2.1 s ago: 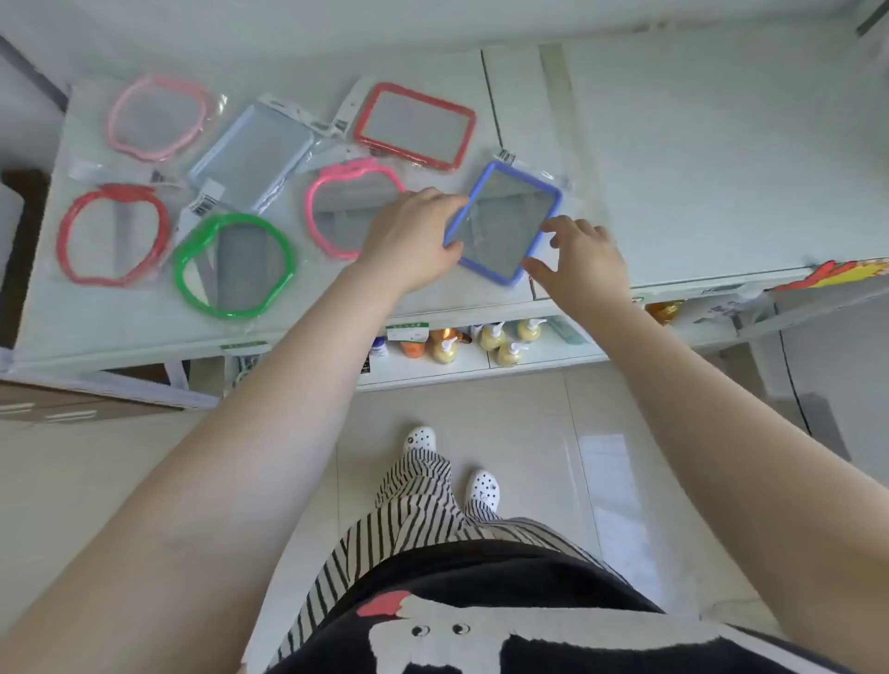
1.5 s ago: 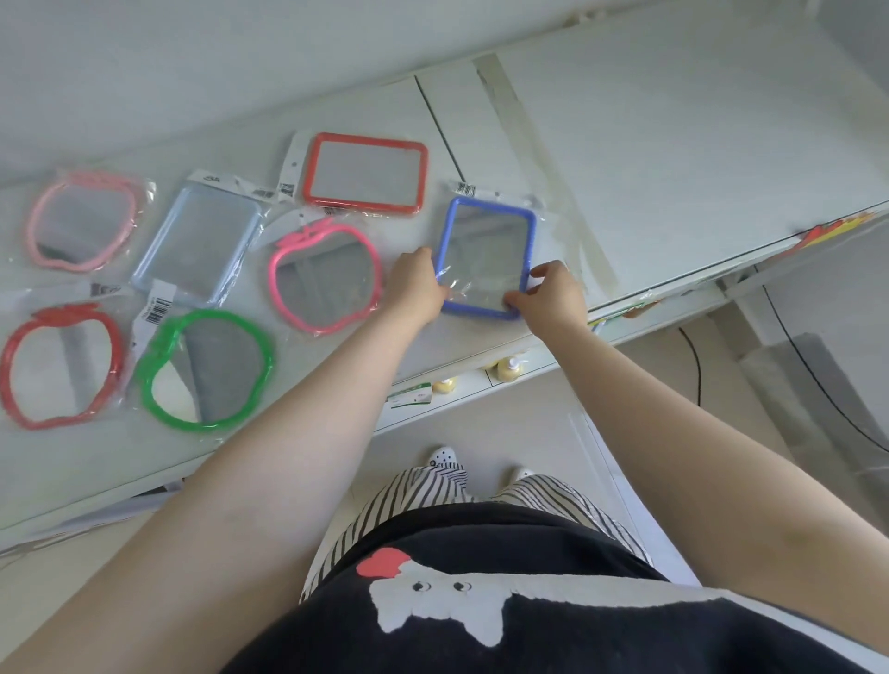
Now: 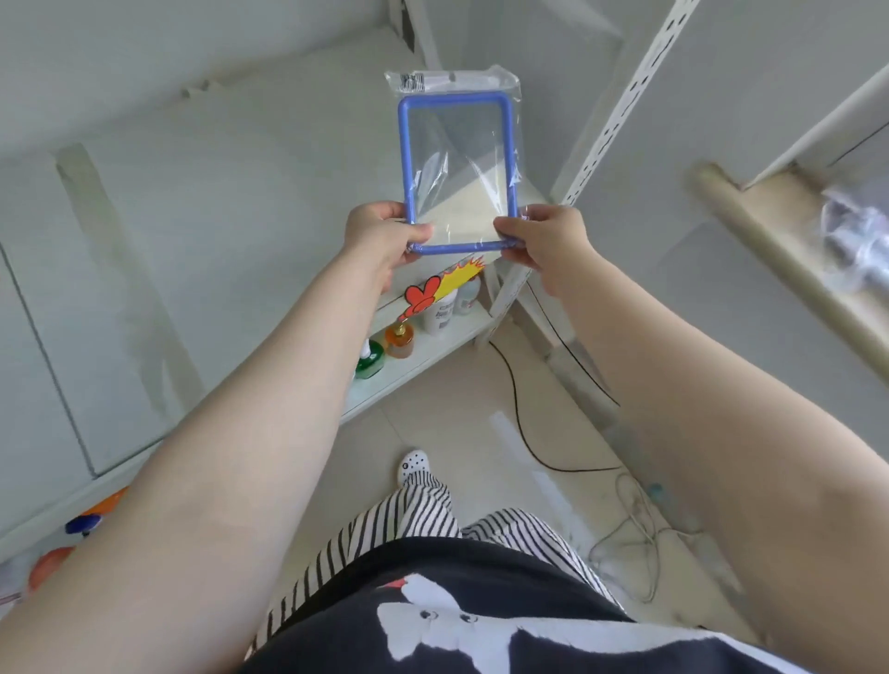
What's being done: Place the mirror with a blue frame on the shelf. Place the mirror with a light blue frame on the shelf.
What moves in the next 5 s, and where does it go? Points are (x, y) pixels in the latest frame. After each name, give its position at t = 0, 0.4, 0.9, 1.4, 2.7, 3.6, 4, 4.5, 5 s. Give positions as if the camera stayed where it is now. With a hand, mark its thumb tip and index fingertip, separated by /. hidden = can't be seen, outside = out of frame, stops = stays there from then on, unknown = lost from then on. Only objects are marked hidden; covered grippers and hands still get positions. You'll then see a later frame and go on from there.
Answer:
blue-framed rectangular mirror: (458, 174) (444, 128) (393, 109) (386, 97) (385, 88) stops
left hand: (433, 235)/(419, 216) (435, 174)/(420, 156) (398, 139)/(375, 130) (387, 131)/(363, 117) (334, 246)/(303, 218) outside outside outside outside
right hand: (496, 228)/(509, 228) (493, 166)/(497, 157) (451, 124)/(452, 118) (431, 109)/(435, 100) (391, 205)/(370, 183) (153, 603)/(113, 580) outside outside outside

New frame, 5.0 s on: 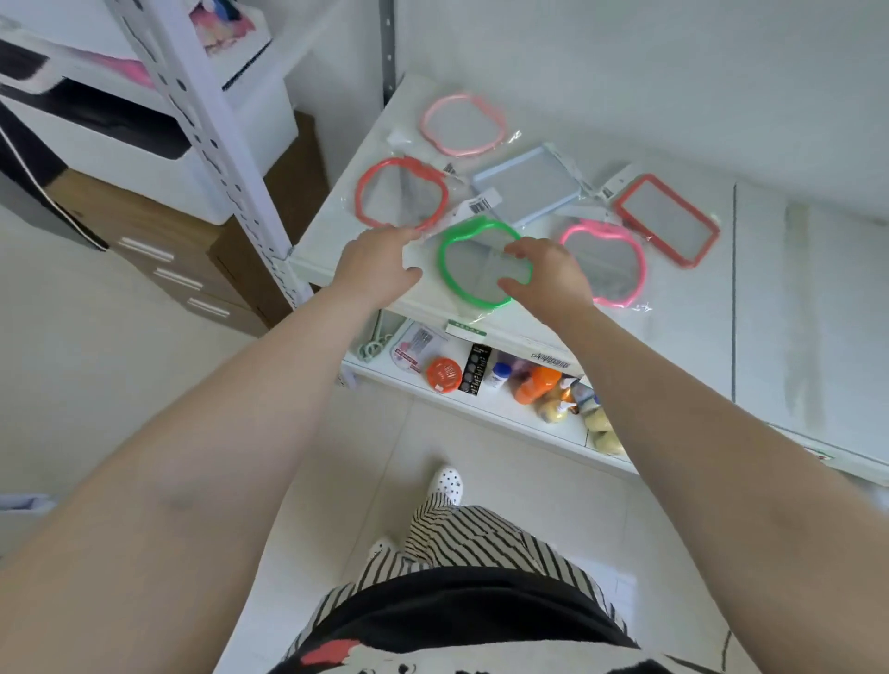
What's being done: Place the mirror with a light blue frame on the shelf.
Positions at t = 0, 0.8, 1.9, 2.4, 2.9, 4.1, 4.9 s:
light blue-framed rectangular mirror: (528, 185) (530, 181) (555, 149) (562, 235) (683, 417) outside outside
left hand: (417, 269)/(416, 231) (485, 181)/(480, 170) (499, 166)/(506, 156) (507, 264)/(504, 250) (613, 437)/(611, 426) outside outside
right hand: (504, 280)/(510, 248) (523, 213)/(547, 206) (563, 195)/(560, 208) (577, 301)/(575, 303) (685, 504)/(694, 512) outside outside

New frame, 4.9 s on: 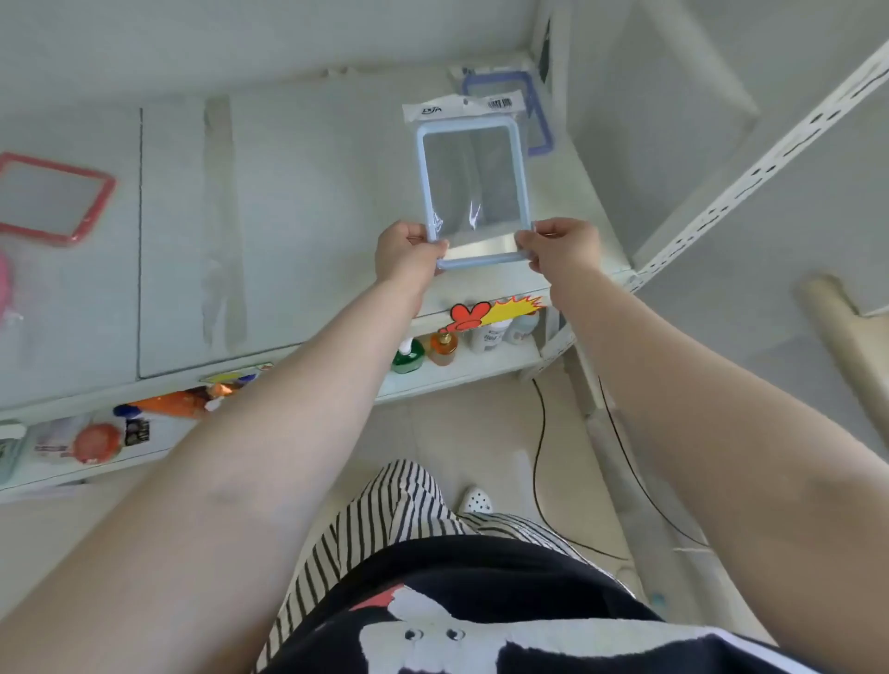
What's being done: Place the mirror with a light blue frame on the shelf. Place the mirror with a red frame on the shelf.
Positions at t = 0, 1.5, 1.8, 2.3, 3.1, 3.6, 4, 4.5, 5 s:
light blue-framed rectangular mirror: (474, 190) (430, 126) (425, 129) stops
left hand: (443, 247)/(433, 238) (448, 155)/(429, 123) (438, 164)/(424, 133) (441, 160)/(425, 133) (418, 144)/(414, 130) (305, 286)/(291, 259) (122, 450)/(103, 403) outside outside
right hand: (517, 239)/(526, 236) (486, 130)/(502, 110) (484, 137)/(493, 131) (483, 138)/(493, 130) (485, 134)/(492, 129) (385, 247)/(386, 229) (226, 369)/(215, 333) (16, 505)/outside outside

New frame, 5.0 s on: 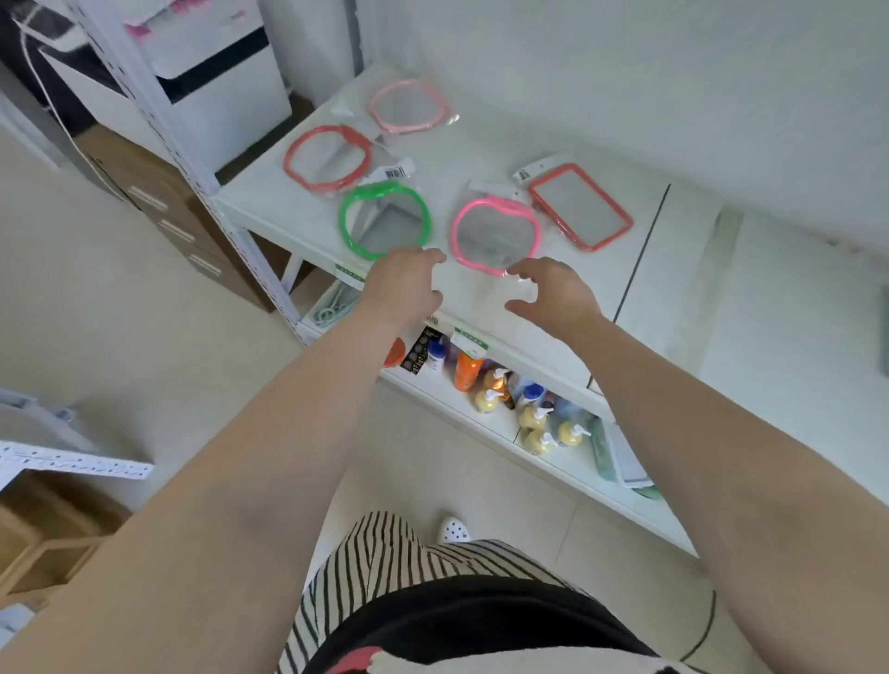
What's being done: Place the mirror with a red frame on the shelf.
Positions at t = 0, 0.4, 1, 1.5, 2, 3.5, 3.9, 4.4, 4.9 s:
red-framed rectangular mirror: (579, 207) (579, 207) (580, 210) (591, 203) (631, 202) outside outside (853, 342) (840, 311)
left hand: (432, 291)/(439, 252) (490, 221)/(517, 199) (582, 239)/(583, 242) (562, 233)/(583, 224) (605, 236)/(600, 229) (882, 590)/(851, 564) (878, 470)/(857, 452) (843, 362)/(823, 344) (804, 327)/(794, 312)
right hand: (508, 302)/(509, 269) (552, 237)/(563, 213) (608, 226)/(632, 206) (618, 231)/(615, 237) (665, 247)/(668, 248) outside outside outside outside

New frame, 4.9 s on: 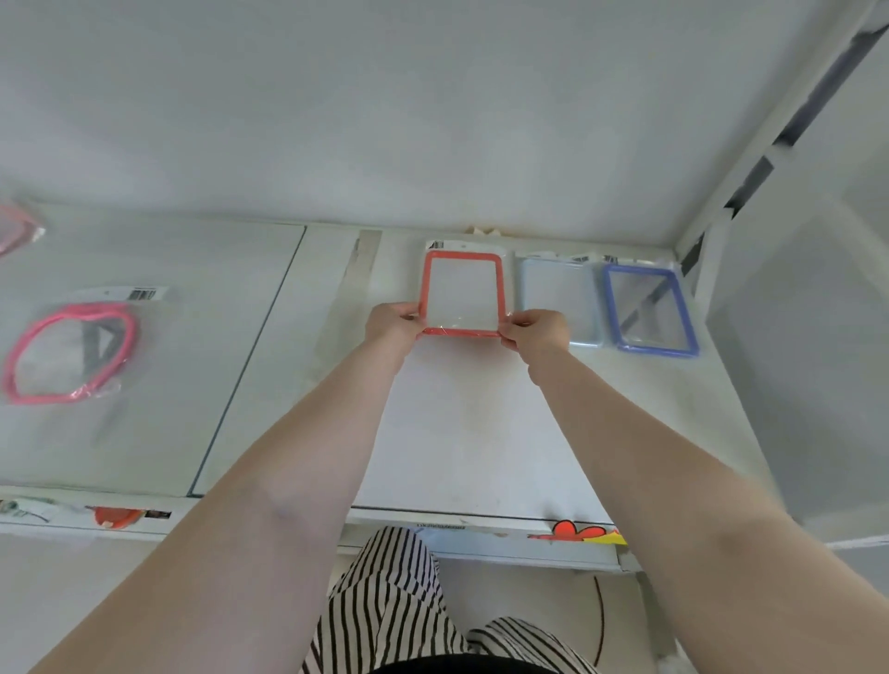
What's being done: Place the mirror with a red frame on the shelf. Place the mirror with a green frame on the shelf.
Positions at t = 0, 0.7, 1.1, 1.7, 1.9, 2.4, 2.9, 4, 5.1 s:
left hand: (423, 324)/(420, 310) (453, 336)/(437, 300) (461, 341)/(445, 310) (465, 329)/(441, 294) (436, 337)/(417, 297) (253, 489)/(249, 440) outside outside outside
right hand: (502, 327)/(501, 327) (506, 317)/(534, 293) (501, 322)/(526, 313) (505, 319)/(532, 300) (499, 332)/(515, 316) (358, 453)/(356, 412) outside/(20, 636) outside outside

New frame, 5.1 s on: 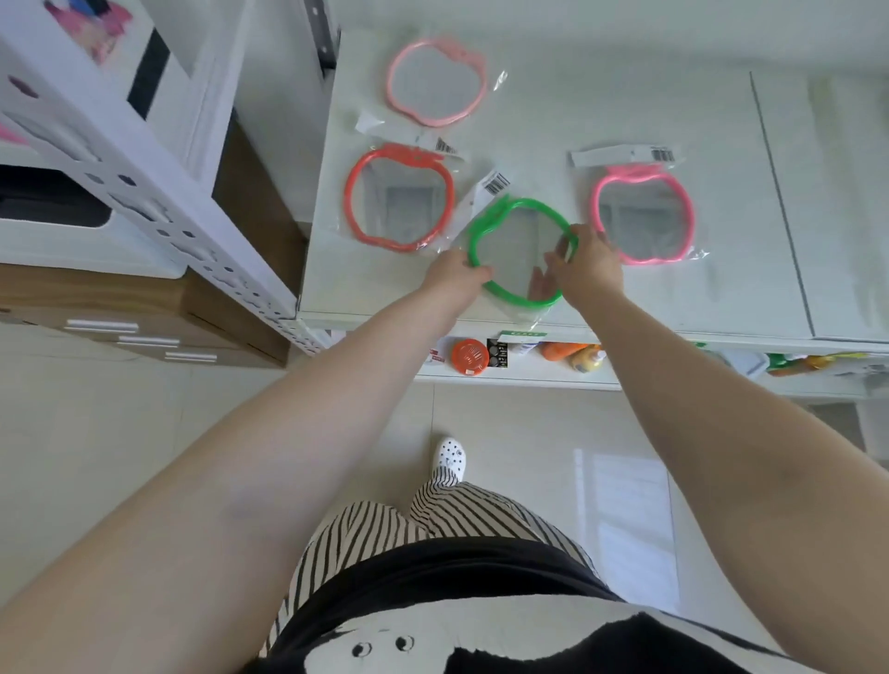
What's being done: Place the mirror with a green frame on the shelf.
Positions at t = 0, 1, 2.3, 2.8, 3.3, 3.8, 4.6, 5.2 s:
green-framed apple-shaped mirror: (522, 252) (606, 359) outside outside outside outside outside outside
left hand: (490, 274)/(483, 273) (551, 344)/(560, 317) outside outside outside outside outside outside
right hand: (551, 258)/(562, 249) (629, 418)/(625, 430) outside outside outside outside outside outside

